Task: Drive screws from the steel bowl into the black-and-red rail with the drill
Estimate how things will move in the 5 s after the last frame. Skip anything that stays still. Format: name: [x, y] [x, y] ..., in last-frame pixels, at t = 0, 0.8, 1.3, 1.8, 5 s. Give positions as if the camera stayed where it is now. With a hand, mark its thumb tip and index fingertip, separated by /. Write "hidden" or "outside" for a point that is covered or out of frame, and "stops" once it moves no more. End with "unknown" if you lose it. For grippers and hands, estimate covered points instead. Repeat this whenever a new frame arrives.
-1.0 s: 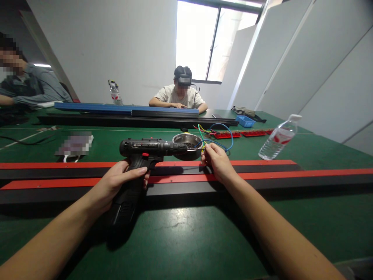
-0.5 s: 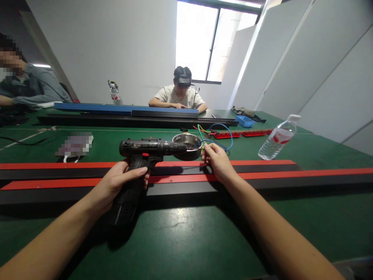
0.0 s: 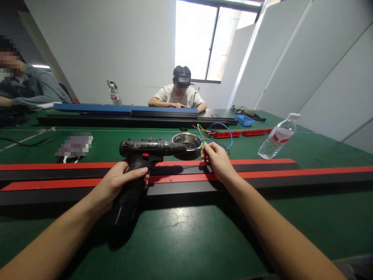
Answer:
right hand: [202, 141]/[205, 152] [201, 144]/[205, 151] [201, 145]/[204, 151] [200, 144]/[204, 150] [175, 178]/[175, 163]

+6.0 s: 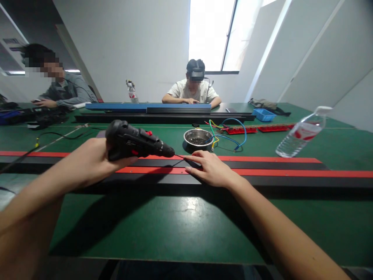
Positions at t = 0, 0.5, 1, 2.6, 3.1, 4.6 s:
black cordless drill: [129, 144] [142, 139] [139, 153] hidden [141, 158] [143, 158]
small dark screw: hidden hidden hidden [197, 132] [205, 147] [206, 147]
left hand: [139, 162]/[137, 149] [151, 149]/[145, 151] [146, 148]/[147, 149] unknown
right hand: [186, 169]/[183, 157] [203, 148]/[202, 148] [198, 133]/[200, 136] [197, 133]/[198, 135] [203, 148]/[205, 147] [206, 147]/[209, 151]

